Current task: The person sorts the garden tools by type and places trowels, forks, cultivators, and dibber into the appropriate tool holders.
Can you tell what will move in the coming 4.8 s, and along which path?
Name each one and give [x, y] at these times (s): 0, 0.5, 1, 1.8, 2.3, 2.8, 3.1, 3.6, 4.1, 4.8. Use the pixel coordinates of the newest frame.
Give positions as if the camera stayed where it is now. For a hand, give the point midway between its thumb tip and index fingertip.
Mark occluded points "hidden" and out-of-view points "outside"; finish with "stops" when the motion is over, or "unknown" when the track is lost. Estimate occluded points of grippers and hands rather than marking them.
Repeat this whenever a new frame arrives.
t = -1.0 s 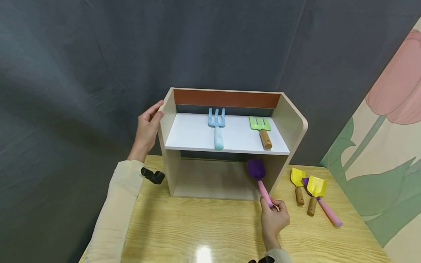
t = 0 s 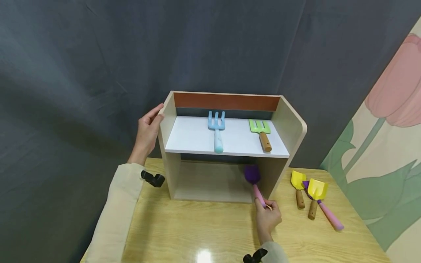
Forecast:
right hand: [265, 201] [264, 199] [263, 199] [262, 198] [261, 196] [260, 195] [259, 194] [258, 194] [258, 195] [259, 190]

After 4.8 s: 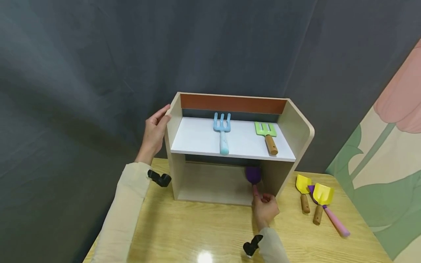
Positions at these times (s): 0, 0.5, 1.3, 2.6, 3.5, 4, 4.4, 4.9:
right hand: [263, 193] [265, 191] [264, 186] [269, 188] [288, 188] [301, 191] [307, 189] [320, 191]

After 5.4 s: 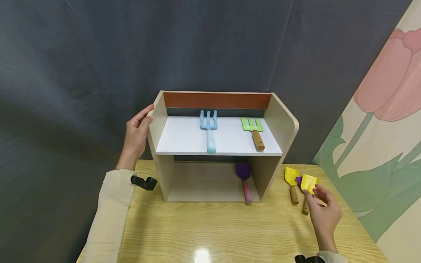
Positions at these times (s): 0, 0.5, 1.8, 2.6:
right hand: [316, 188] [319, 192] [318, 199] [315, 201]

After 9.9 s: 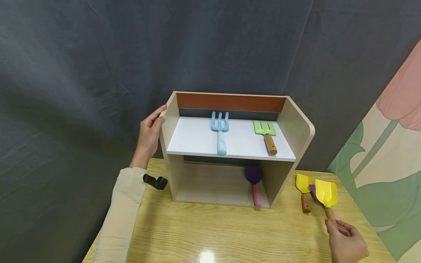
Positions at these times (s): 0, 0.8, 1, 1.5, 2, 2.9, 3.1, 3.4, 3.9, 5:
yellow toy shovel with wooden handle: [327, 205] [326, 206] [325, 205] [325, 205] [326, 207] [319, 210] [314, 210] [305, 210] [287, 207] [271, 195]
right hand: [338, 219] [339, 222] [338, 220] [339, 222] [344, 225] [337, 231] [332, 232] [324, 231] [305, 228] [287, 213]

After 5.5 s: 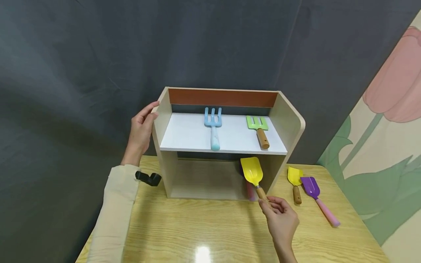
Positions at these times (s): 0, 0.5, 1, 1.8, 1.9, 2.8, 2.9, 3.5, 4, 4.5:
yellow toy shovel with wooden handle: [255, 183] [251, 179] [246, 176] [241, 175] [240, 175] [232, 174] [231, 174] [230, 177] stops
right hand: [269, 198] [263, 193] [257, 189] [249, 187] [248, 187] [239, 184] [238, 184] stops

